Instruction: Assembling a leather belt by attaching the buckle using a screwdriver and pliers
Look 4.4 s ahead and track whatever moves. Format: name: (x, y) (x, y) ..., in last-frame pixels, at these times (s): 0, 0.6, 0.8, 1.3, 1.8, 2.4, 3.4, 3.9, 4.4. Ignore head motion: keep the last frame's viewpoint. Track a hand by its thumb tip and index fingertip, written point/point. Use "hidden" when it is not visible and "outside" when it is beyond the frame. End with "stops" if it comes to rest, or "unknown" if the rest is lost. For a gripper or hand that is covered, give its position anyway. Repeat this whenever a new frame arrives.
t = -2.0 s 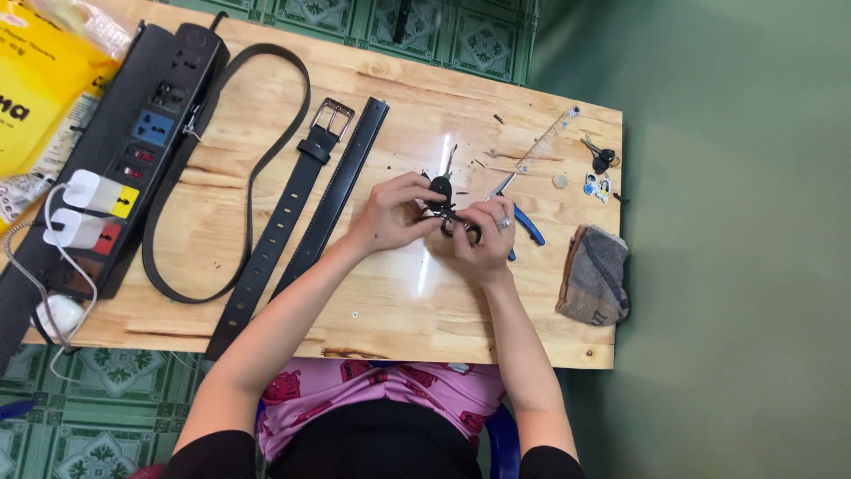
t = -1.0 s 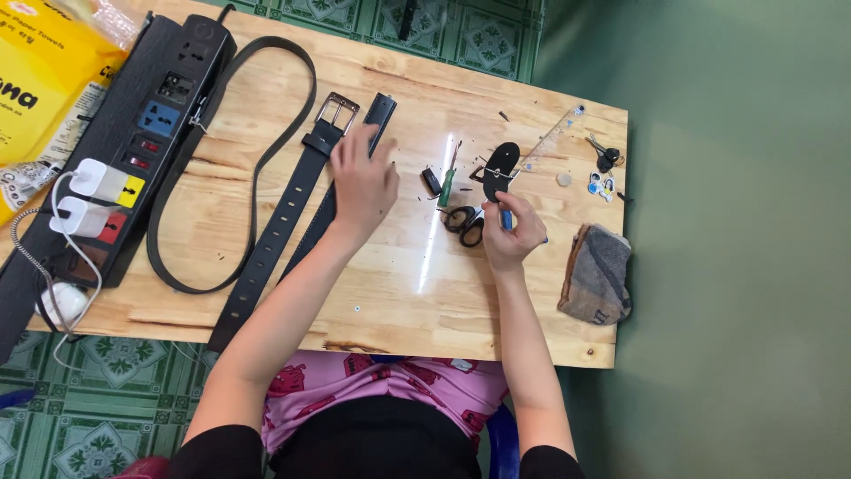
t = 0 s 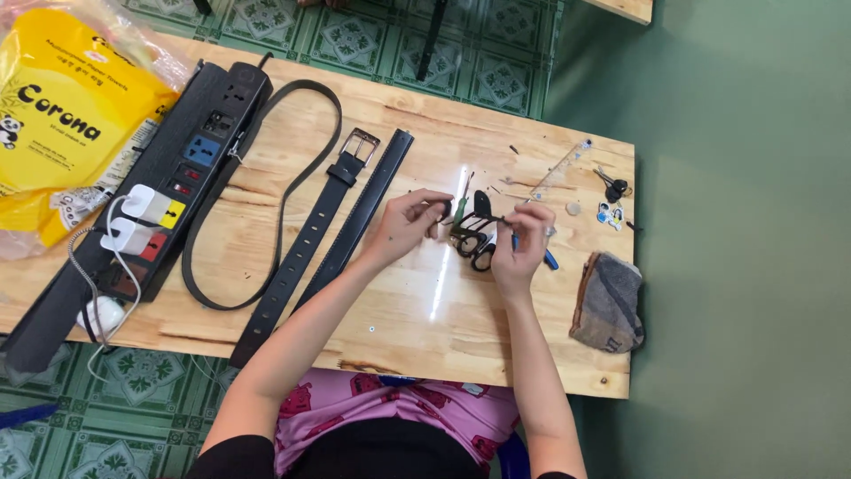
metal buckle with black leather tab: (480, 216) (482, 222) (472, 230) (461, 238) stops
small black belt keeper loop: (443, 209) (442, 215) (443, 219) (448, 226) (446, 227) (447, 230) (447, 227) (452, 225) (454, 229)
left hand: (440, 207)/(450, 195) (441, 211)/(447, 193) (443, 210)/(448, 198) (451, 219)/(462, 207) (448, 222)/(453, 211) (450, 228)/(445, 217) (451, 228)/(454, 208) (447, 220)/(450, 211) (451, 230)/(453, 219)
right hand: (503, 215)/(508, 217) (489, 217)/(493, 215) (478, 224)/(483, 217) (463, 232)/(467, 222) (457, 233)/(462, 233) (459, 232)/(460, 238) (462, 225)/(472, 229) (460, 230)/(469, 221) (457, 231)/(471, 220)

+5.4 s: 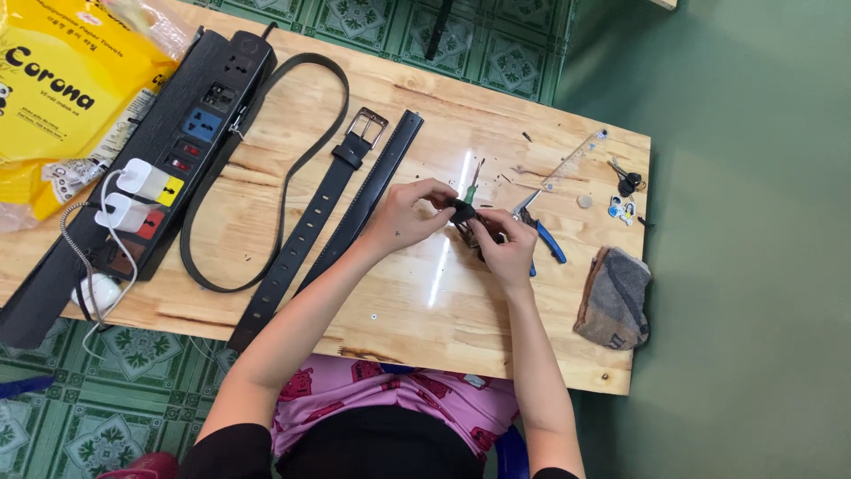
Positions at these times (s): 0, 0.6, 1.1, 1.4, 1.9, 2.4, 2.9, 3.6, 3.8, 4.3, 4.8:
metal buckle with black leather tab: (465, 221) (472, 226) (464, 226) (468, 227) (472, 224) (465, 228) (460, 228) (468, 240) (474, 235) (496, 223) (504, 213)
black leather belt strap: (368, 196) (368, 196) (368, 196) (368, 196) (368, 196) (368, 196) (368, 196) (368, 196) (354, 206) (393, 178) (441, 216)
left hand: (453, 210)/(456, 198) (461, 217)/(466, 207) (459, 217)/(461, 207) (461, 219)/(464, 203) (466, 219)/(468, 211) (459, 224)/(462, 219) (458, 207)/(458, 207) (434, 176)/(434, 176) (416, 180)/(413, 162) (408, 178)/(409, 143) (456, 207)/(468, 179)
right hand: (471, 217)/(475, 213) (451, 223)/(466, 201) (455, 217)/(460, 199) (453, 225)/(464, 203) (461, 218)/(467, 220) (459, 223)/(465, 226) (458, 231)/(459, 232) (471, 227)/(472, 232) (473, 221)/(478, 228) (490, 218)/(492, 223) (498, 219)/(497, 218)

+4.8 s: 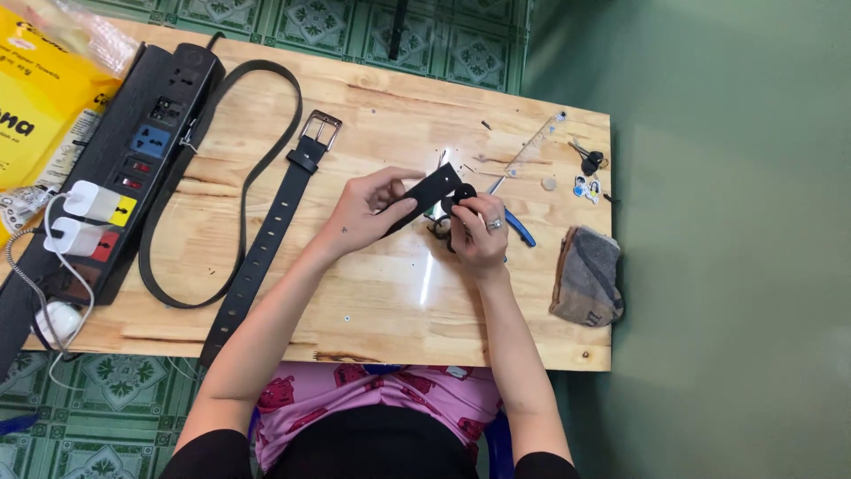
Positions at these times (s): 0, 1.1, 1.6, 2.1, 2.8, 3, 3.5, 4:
metal buckle with black leather tab: (460, 202) (440, 209) (435, 214) (435, 216) (437, 212) stops
black leather belt strap: (402, 213) (353, 273) (352, 277) (351, 280) (349, 284) (349, 285) (353, 282) (362, 277)
left hand: (413, 201)/(421, 172) (414, 212)/(421, 196) (414, 215)/(422, 203) (414, 218)/(424, 204) (417, 217)/(426, 207) (419, 222)/(427, 208) (429, 218)/(436, 210) (425, 221)/(422, 189)
right hand: (454, 209)/(453, 208) (442, 211)/(437, 210) (432, 211)/(435, 213) (431, 208)/(435, 211) (434, 208)/(435, 213) (431, 208)/(434, 214) (436, 222)/(437, 223) (438, 222)/(444, 224)

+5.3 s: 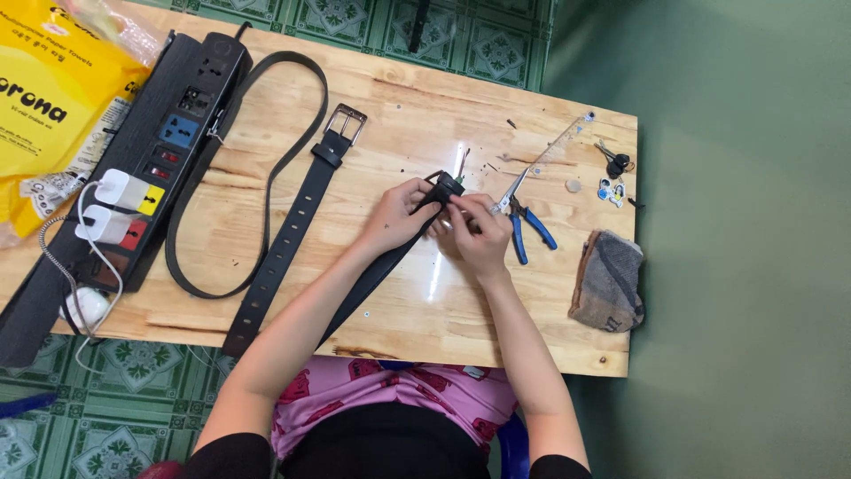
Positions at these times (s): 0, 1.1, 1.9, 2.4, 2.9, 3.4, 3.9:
metal buckle with black leather tab: (444, 185) (444, 185) (399, 148) (408, 157) stops
black leather belt strap: (376, 271) (376, 272) (368, 253) (366, 261) stops
left hand: (440, 207)/(442, 199) (433, 207)/(442, 196) (391, 163)/(397, 162) (400, 171)/(403, 167) stops
right hand: (452, 204)/(452, 198) (443, 208)/(440, 206) (493, 190)/(489, 189) (499, 193)/(494, 182) (539, 202)/(530, 205) (508, 214)/(511, 213) (504, 213)/(506, 211)

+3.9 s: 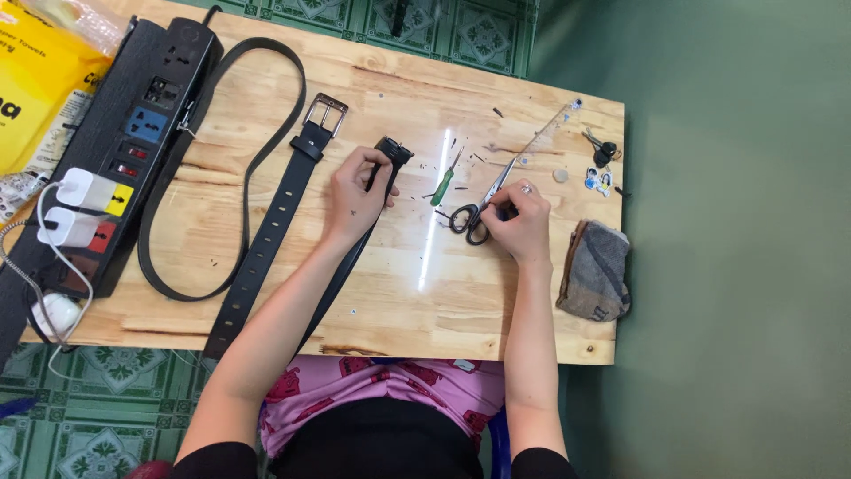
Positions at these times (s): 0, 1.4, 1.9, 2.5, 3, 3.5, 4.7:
metal buckle with black leather tab: (395, 149) (425, 176) (434, 182) stops
black leather belt strap: (350, 259) (354, 282) (354, 285) (364, 277) (362, 280) stops
left hand: (388, 163)/(388, 161) (421, 198)/(427, 183) (422, 209)/(430, 188) (426, 207)/(432, 188) (421, 208)/(431, 190) (425, 210)/(434, 193) (427, 207)/(428, 188)
right hand: (491, 206)/(494, 204) (437, 203)/(437, 201) (438, 199)/(433, 198) (435, 202)/(433, 201) (435, 201)/(434, 203) stops

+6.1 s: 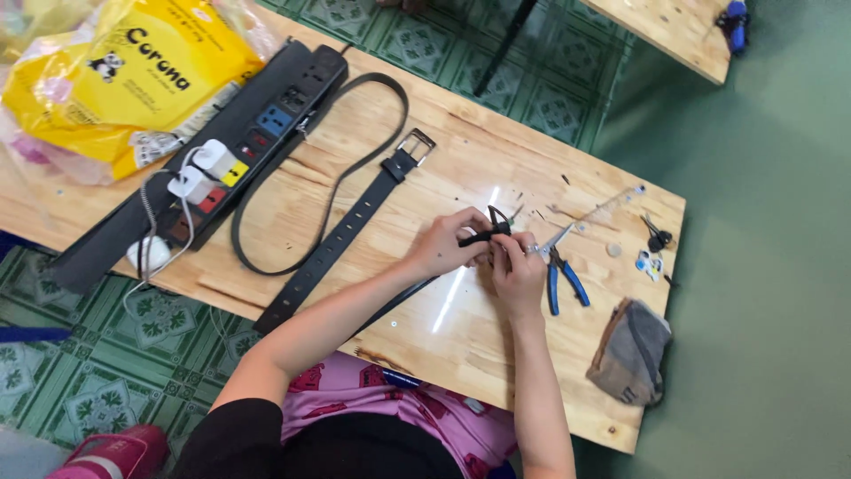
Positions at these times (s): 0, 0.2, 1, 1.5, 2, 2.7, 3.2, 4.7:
metal buckle with black leather tab: (499, 221) (498, 220) (499, 222) (501, 220) (502, 221) (486, 203) (479, 195) (474, 195)
green-handled screwdriver: (513, 217) (513, 217) (513, 217) (513, 217) (513, 217) (513, 217) (513, 225) (518, 247)
left hand: (487, 243)/(490, 227) (484, 243)/(490, 225) (479, 238)/(490, 224) (482, 238)/(494, 226) (481, 236)/(491, 227) (468, 216)/(480, 209) (467, 207)/(468, 203) (466, 208)/(472, 204)
right hand: (496, 241)/(495, 238) (497, 243)/(493, 240) (494, 242)/(493, 240) (496, 240)/(495, 240) (496, 240)/(494, 240) (511, 240)/(512, 245) (489, 245)/(498, 233) (518, 239)/(520, 246)

